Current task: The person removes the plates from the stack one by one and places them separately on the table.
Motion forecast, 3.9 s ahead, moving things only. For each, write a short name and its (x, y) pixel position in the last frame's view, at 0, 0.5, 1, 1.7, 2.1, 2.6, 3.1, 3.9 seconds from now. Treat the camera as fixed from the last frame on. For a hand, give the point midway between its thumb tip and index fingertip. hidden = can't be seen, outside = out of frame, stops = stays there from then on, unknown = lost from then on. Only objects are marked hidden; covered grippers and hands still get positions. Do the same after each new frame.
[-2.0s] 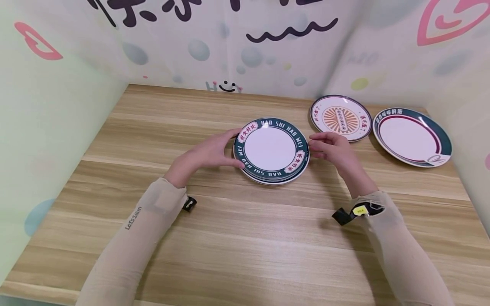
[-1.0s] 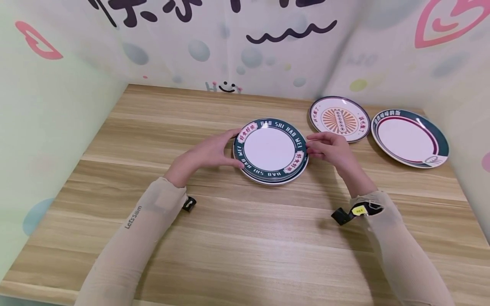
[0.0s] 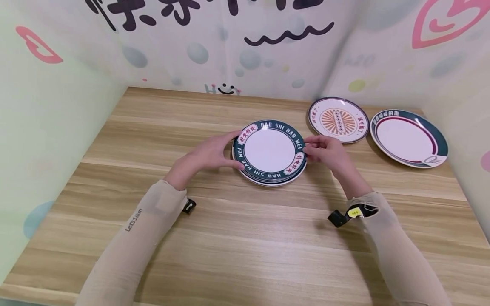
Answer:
large teal-rimmed lettered plate: (269, 151) (273, 150) (280, 147) (298, 146) (309, 148) (323, 151) (337, 155) (369, 167)
right hand: (303, 145) (306, 145) (314, 143) (332, 142) (343, 144) (356, 148) (371, 154) (403, 170)

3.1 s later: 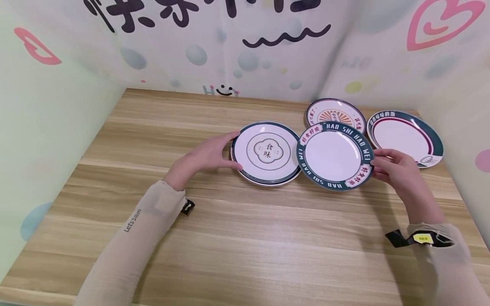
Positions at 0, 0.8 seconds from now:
large teal-rimmed lettered plate: (335, 156) (366, 167)
right hand: (368, 154) (400, 169)

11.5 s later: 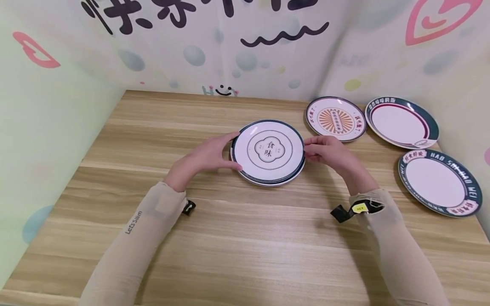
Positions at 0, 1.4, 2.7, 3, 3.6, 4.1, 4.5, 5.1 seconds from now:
white plate with flower outline: (269, 151) (310, 152) (356, 173) stops
right hand: (302, 147) (343, 149) (389, 176) (387, 178) (386, 166) (366, 149) (342, 143) (306, 143)

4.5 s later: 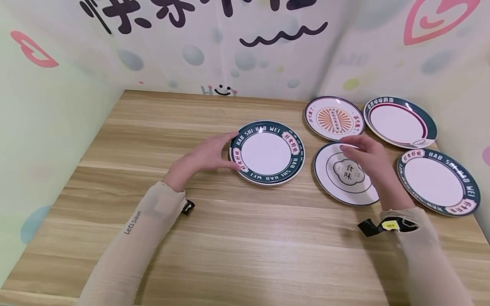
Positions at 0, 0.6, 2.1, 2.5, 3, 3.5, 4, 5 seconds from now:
small teal-rimmed lettered plate: (266, 152) (266, 152) (266, 153) (265, 153) (262, 152) (261, 151) (256, 148) (235, 124)
right hand: (341, 142) (305, 143) (292, 156) (292, 156) unknown

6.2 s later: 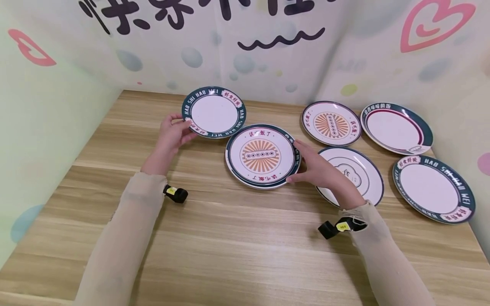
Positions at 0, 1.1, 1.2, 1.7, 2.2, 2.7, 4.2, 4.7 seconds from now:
left hand: (187, 118) (188, 120) (188, 119) (182, 121) (182, 124) (189, 124) (223, 139) (229, 144)

